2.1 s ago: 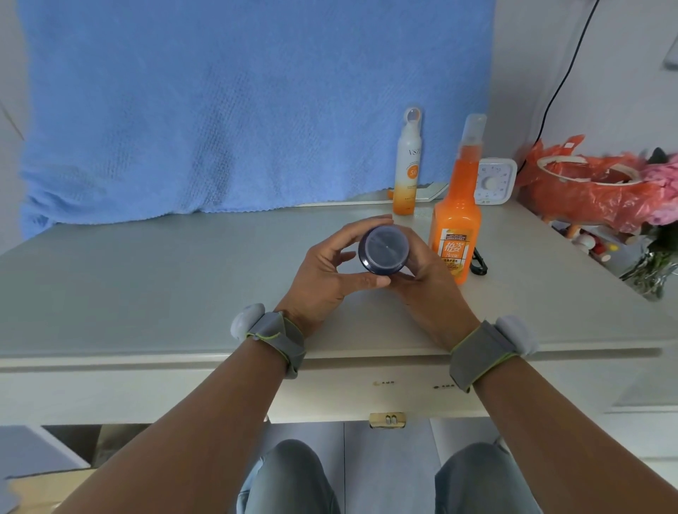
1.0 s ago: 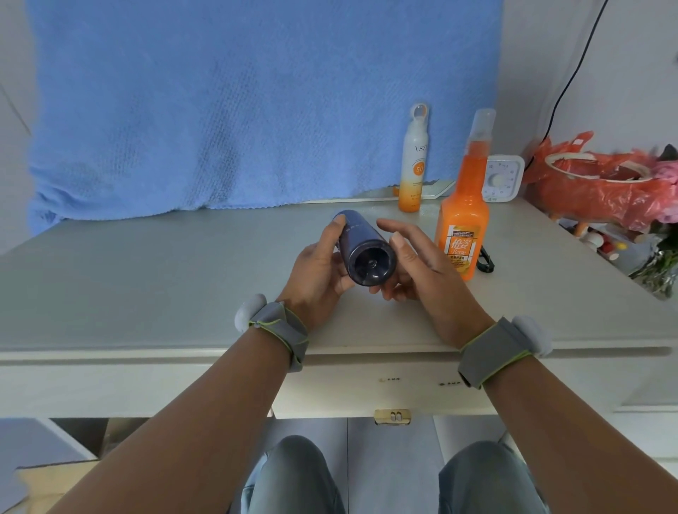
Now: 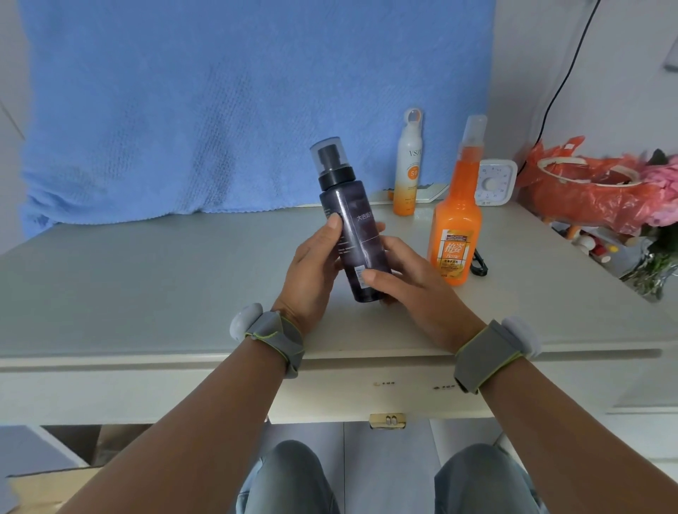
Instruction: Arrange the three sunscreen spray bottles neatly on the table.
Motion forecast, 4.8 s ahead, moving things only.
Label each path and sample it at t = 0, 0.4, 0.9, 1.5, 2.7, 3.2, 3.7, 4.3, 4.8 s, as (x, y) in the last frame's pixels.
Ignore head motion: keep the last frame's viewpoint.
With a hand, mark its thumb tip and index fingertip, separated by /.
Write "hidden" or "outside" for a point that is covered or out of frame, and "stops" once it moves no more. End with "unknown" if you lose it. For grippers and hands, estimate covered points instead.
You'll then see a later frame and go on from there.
dark purple spray bottle: (350, 220) (362, 224) (319, 160) (320, 153) (327, 157) (336, 144) stops
orange long-necked spray bottle: (459, 214) (459, 214) (459, 214) (459, 214) (459, 214) (459, 214) (459, 214) (384, 186) (352, 187)
left hand: (337, 219)/(364, 223) (370, 242)/(362, 216) (346, 213)/(340, 199) (346, 192)/(331, 181) (343, 196)/(317, 186) (327, 233)/(319, 232) (455, 235)/(440, 208) (398, 199)/(380, 185) (352, 172)/(355, 190)
right hand: (362, 268)/(361, 240) (356, 278)/(375, 244) (326, 239)/(346, 212) (358, 227)/(360, 213) (357, 226)/(360, 212) (360, 249)/(353, 233) (384, 287)/(368, 280) (379, 289)/(370, 275) (373, 225)/(365, 221)

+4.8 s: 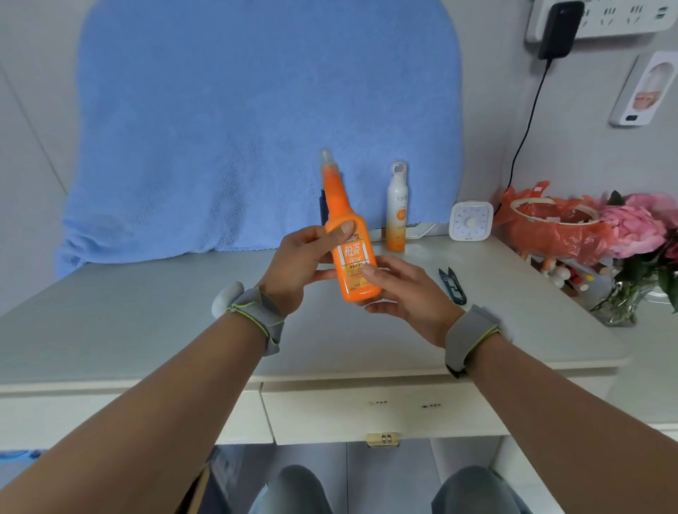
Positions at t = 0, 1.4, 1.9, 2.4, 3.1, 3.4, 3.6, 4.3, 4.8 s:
orange long-necked spray bottle: (345, 233) (365, 259) (361, 251) (365, 229) (355, 226) (363, 229) (367, 241) (341, 219) (350, 235)
left hand: (345, 222)/(349, 234) (352, 280)/(364, 267) (367, 273)/(353, 255) (349, 219)/(375, 232) (337, 182)/(377, 205) (365, 213)/(376, 200) (376, 245)/(378, 220) (334, 199)/(343, 187) (343, 185)/(364, 207)
right hand: (363, 265)/(357, 260) (383, 276)/(357, 289) (373, 276)/(366, 269) (375, 237)/(326, 264) (378, 230)/(326, 251) (390, 219)/(334, 232) (381, 216)/(330, 235) (374, 218)/(339, 241) (361, 209)/(323, 243)

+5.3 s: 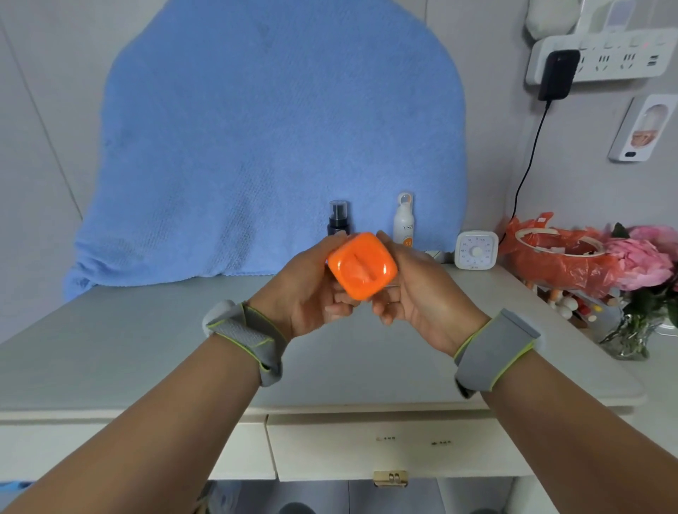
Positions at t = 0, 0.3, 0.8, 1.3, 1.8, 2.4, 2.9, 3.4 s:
orange long-necked spray bottle: (362, 266) (343, 264) (349, 251) (363, 265) (360, 267) (378, 244) (375, 241) (371, 239)
left hand: (351, 236)/(369, 262) (351, 250)/(378, 272) (325, 231)/(363, 243) (379, 264)/(350, 241) (369, 274)/(370, 260) (382, 254)/(369, 236) (374, 257)/(361, 233) (361, 254)/(358, 239)
right hand: (377, 228)/(357, 265) (379, 229)/(365, 241) (355, 268)/(345, 278) (338, 306)/(358, 268) (354, 298)/(362, 261) (394, 284)/(410, 274) (395, 272)/(409, 261) (393, 271)/(407, 261)

